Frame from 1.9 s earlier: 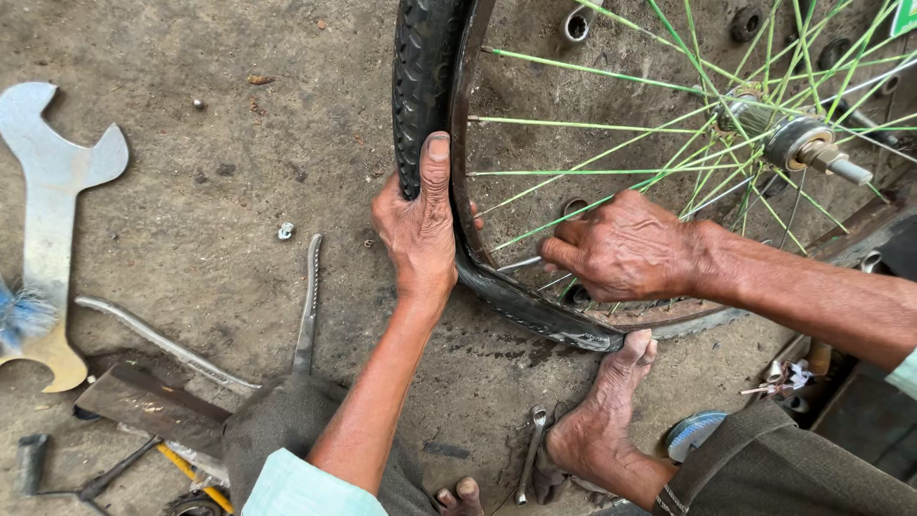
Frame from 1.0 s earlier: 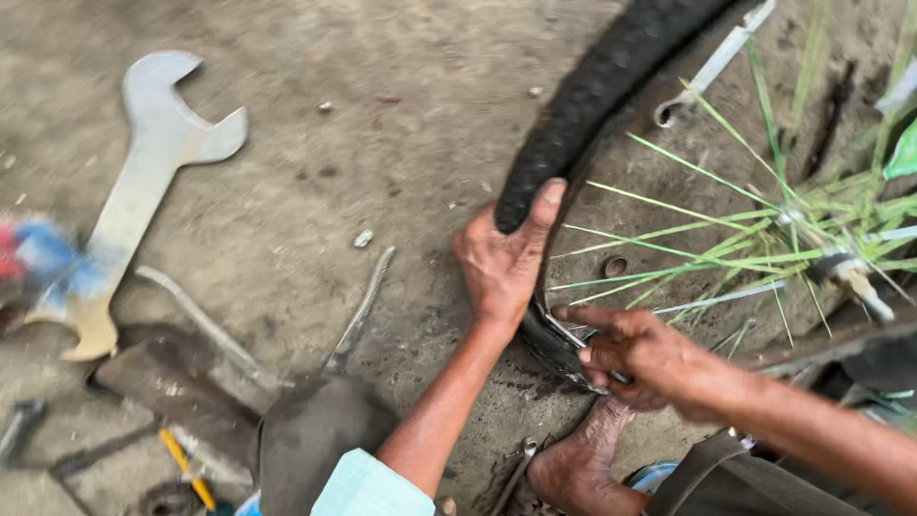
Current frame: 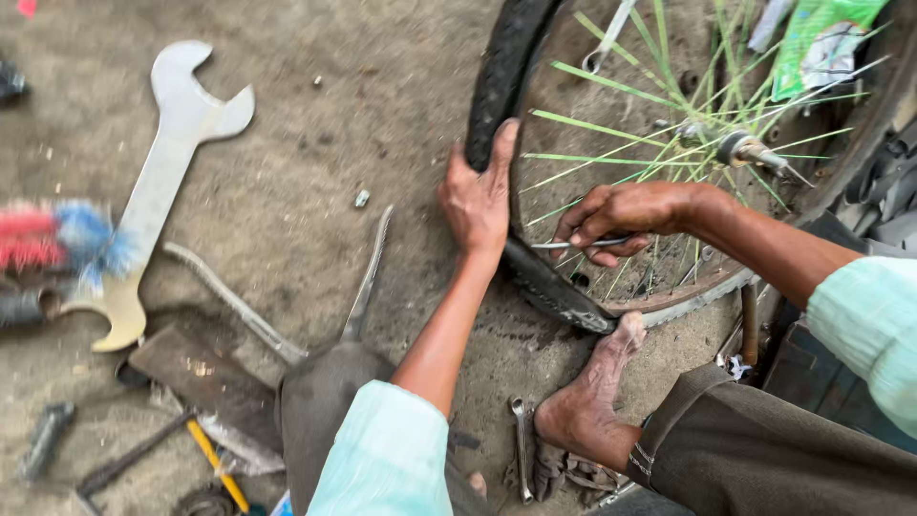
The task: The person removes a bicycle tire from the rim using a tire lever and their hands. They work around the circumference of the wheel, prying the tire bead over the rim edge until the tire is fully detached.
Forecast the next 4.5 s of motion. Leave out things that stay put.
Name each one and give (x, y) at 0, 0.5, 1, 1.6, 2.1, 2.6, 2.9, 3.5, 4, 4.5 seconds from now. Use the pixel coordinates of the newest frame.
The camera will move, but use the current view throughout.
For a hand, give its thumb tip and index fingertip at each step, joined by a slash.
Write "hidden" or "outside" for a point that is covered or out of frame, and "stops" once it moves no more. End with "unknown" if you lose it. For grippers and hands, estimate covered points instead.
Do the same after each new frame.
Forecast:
bicycle wheel with green spokes and black tire: (716, 140) (741, 138) (748, 128) (732, 149) (736, 151) (721, 148) (757, 147) (764, 147) (786, 163) (775, 143)
short metal tire lever: (576, 245) (577, 253) (573, 266) (539, 287) (524, 283) (495, 286) (489, 265) (598, 278) (572, 258) (625, 229)
left hand: (516, 131)/(483, 153) (558, 112)/(491, 116) (555, 124)/(502, 131) (547, 126)/(490, 141) (543, 127)/(493, 134) (537, 123)/(486, 134) (532, 123)/(491, 129) (538, 135)/(528, 161) (567, 105)/(546, 129) (551, 93)/(529, 120)
right hand: (577, 244)/(556, 253) (589, 254)/(546, 246) (585, 271)/(545, 256) (533, 304)/(531, 265) (512, 301)/(525, 260) (471, 289)/(523, 257) (459, 274)/(531, 263) (601, 285)/(601, 279) (577, 269)/(583, 263) (622, 262)/(617, 231)

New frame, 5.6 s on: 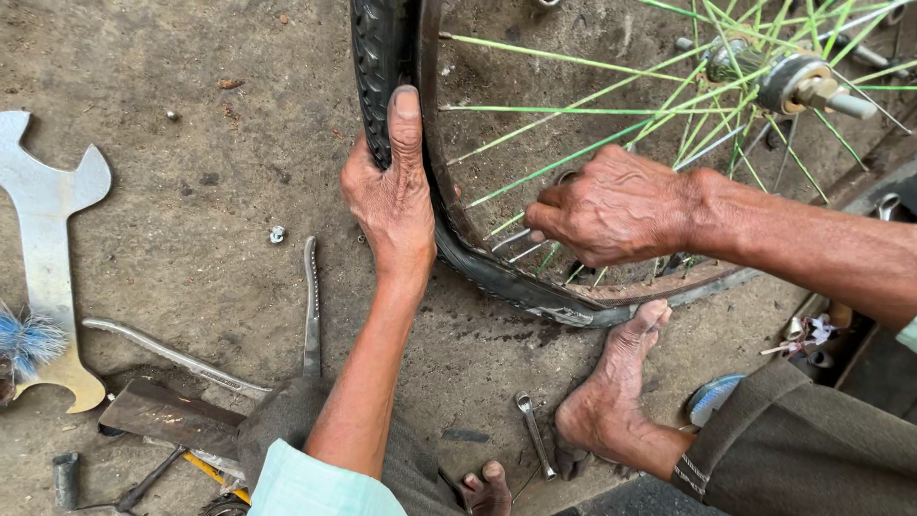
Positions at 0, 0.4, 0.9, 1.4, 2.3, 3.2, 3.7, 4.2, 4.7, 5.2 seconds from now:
bicycle wheel with green spokes and black tire: (759, 72) (741, 55) (719, 62) (676, 85) (691, 126) (737, 139) (675, 92) (744, 95) (761, 114) (762, 120)
short metal tire lever: (521, 235) (515, 237) (499, 259) (531, 259) (503, 285) (487, 286) (467, 284) (469, 267) (470, 274) (569, 304)
left hand: (408, 106)/(421, 125) (398, 101)/(424, 131) (395, 100)/(411, 136) (435, 116)/(417, 136) (451, 117)/(423, 147) (453, 110)/(422, 139) (443, 101)/(423, 125) (415, 97)/(420, 128) (429, 88)/(429, 122) (427, 86)/(424, 116)
right hand: (541, 241)/(553, 216) (543, 244)/(533, 222) (532, 253)/(529, 246) (550, 256)/(526, 253) (497, 305)/(501, 264) (477, 307)/(495, 260) (439, 304)/(495, 256) (429, 290)/(494, 261) (431, 320)/(491, 270) (552, 322)/(558, 293)

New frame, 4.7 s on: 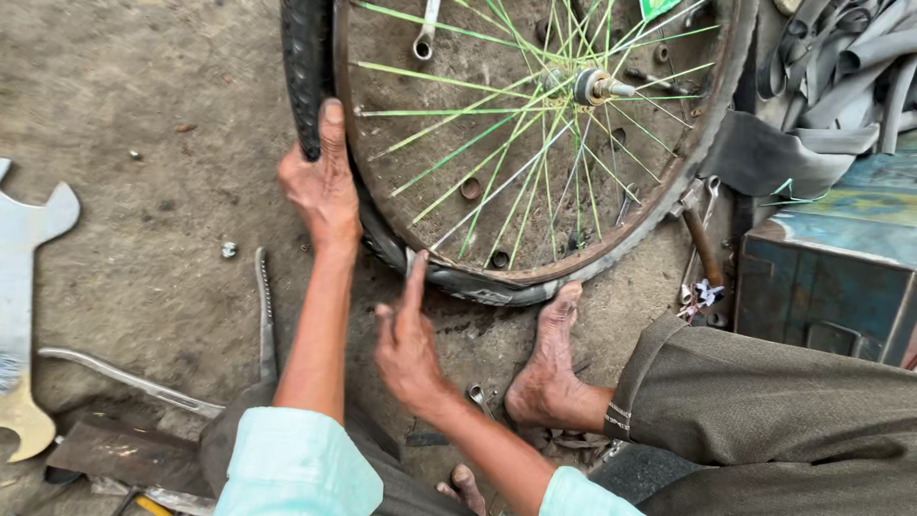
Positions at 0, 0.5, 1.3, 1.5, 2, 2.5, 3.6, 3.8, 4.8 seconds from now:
bicycle wheel with green spokes and black tire: (573, 85) (571, 84) (567, 72) (570, 77) (554, 66) (537, 60) (522, 74) (524, 81) (542, 97)
short metal tire lever: (408, 267) (497, 274) (464, 217) (465, 232) (443, 230) (438, 237) (461, 271) (452, 279) (423, 289)
left hand: (337, 106)/(346, 143) (333, 99)/(340, 136) (319, 111)/(343, 153) (324, 111)/(346, 164) (323, 115)/(349, 160) (325, 104)/(349, 147) (351, 117)/(356, 162) (357, 120)/(357, 164) (357, 120)/(358, 158)
right hand: (382, 315)/(425, 260) (488, 293)/(486, 267) (467, 240)/(467, 222) (480, 237)/(484, 225) (465, 230)/(464, 213) (450, 240)/(445, 227) (469, 281)/(460, 259) (452, 290)/(441, 259) (407, 311)/(433, 258)

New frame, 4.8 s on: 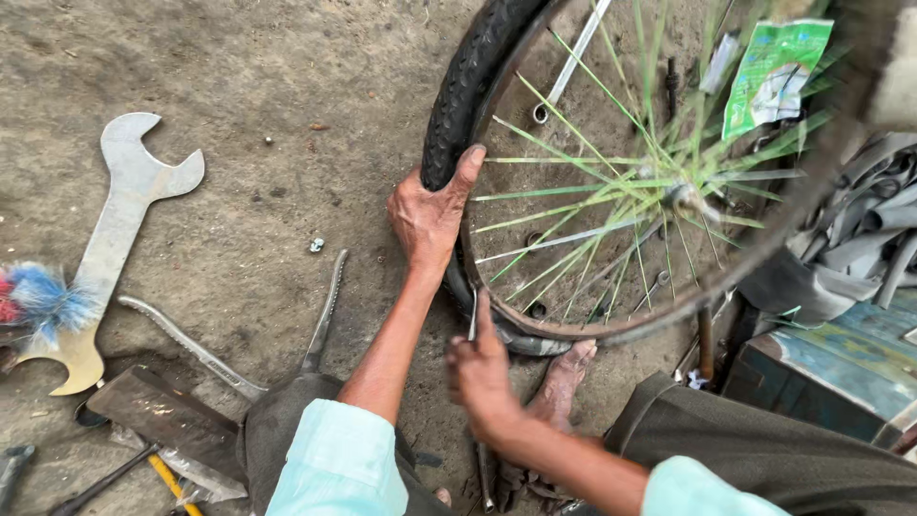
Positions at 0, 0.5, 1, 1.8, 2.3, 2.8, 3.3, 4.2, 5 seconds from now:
bicycle wheel with green spokes and black tire: (662, 186) (667, 175) (661, 173) (649, 154) (655, 150) (648, 146) (656, 154) (660, 116) (695, 104)
short metal tire lever: (473, 321) (476, 302) (481, 298) (524, 300) (515, 290) (512, 288) (516, 319) (498, 392) hidden
left hand: (481, 155)/(456, 183) (465, 148)/(449, 191) (475, 136)/(448, 175) (462, 239)/(444, 234) (470, 234)/(446, 245) (472, 233)/(442, 251) (461, 232)/(450, 242) (480, 226)/(454, 211) (488, 277)/(433, 265)
right hand: (455, 340)/(487, 293) (436, 327)/(496, 300) (446, 338)/(492, 287) (543, 309)/(535, 292) (541, 299)/(527, 285) (546, 300)/(526, 281) (530, 320)/(534, 307) (518, 413)/(511, 390) (555, 391)/(546, 377)

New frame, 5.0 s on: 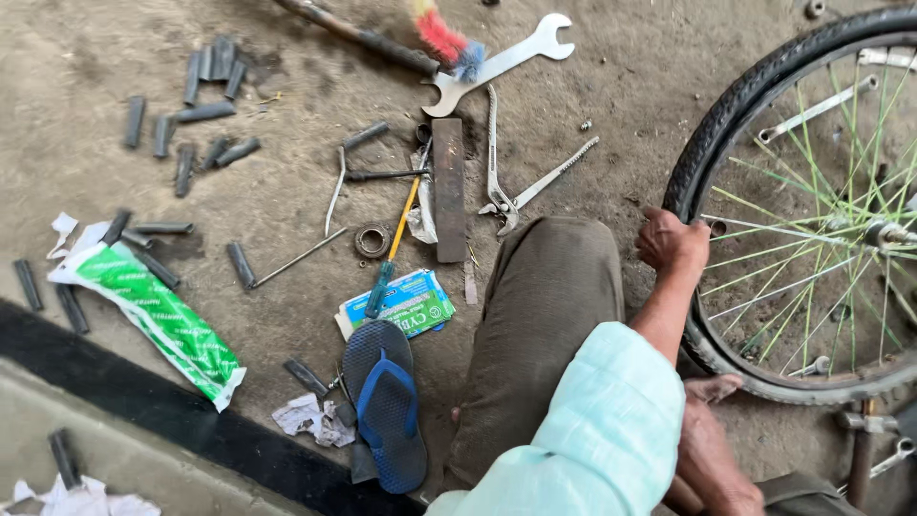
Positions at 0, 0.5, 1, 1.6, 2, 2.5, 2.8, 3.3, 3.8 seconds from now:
bicycle wheel with green spokes and black tire: (867, 229) (882, 245) (882, 245) (882, 245) (882, 245) (871, 272) (846, 272) (849, 282) (838, 281)
long yellow screwdriver with teal handle: (403, 222) (435, 238) (448, 255) (469, 219) outside outside (893, 442) (770, 374) (731, 382)
left hand: (703, 216)/(664, 206) (444, 243)/(432, 233) (436, 289)/(423, 276) (483, 258)/(468, 246) outside (720, 237)/(666, 218) (704, 252)/(679, 245) (725, 204)/(680, 193) (748, 177)/(701, 186)
right hand: (670, 418)/(661, 410) (707, 420)/(703, 393) (731, 407)/(729, 381) (801, 392)/(798, 363) outside outside outside (829, 452)/(801, 432) (792, 452)/(768, 431)

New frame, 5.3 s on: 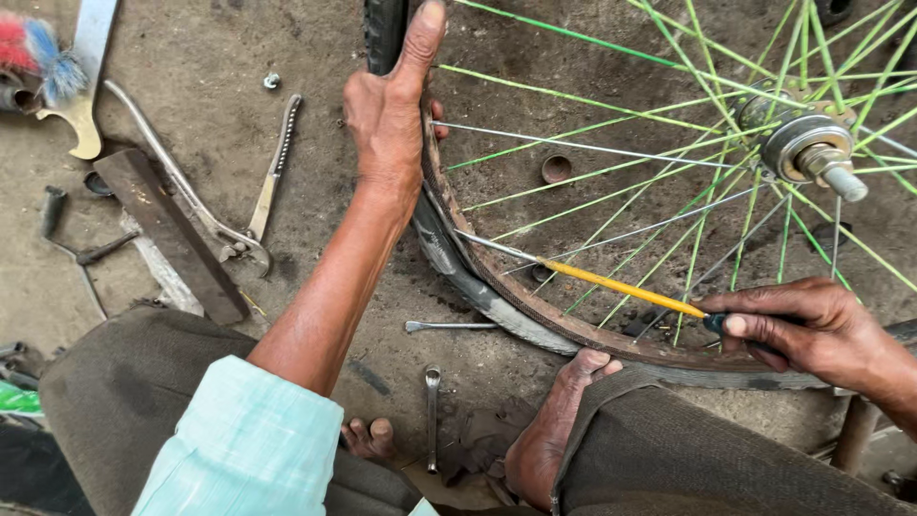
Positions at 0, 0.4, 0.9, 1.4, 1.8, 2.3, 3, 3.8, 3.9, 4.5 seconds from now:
bicycle wheel with green spokes and black tire: (781, 129) (798, 127) (826, 59) (800, 87) (773, 114) (777, 110) (816, 131) stops
long yellow screwdriver with teal handle: (623, 288) (642, 285) (647, 288) (651, 291) (627, 282) (658, 272) (674, 214) (682, 209) (689, 200) (682, 202)
left hand: (434, 17)/(432, 84) (398, 8)/(415, 83) (427, 3)/(426, 45) outside/(426, 54) (416, 9)/(423, 91) (416, 4)/(427, 71) (905, 228)/(859, 157) outside/(849, 167) outside/(856, 165) (889, 205)/(847, 149)
right hand: (731, 330)/(709, 305) (761, 331)/(733, 310) (776, 393)/(751, 344) (756, 356)/(735, 325) (737, 333)/(704, 296) (813, 323)/(777, 276) outside outside outside outside

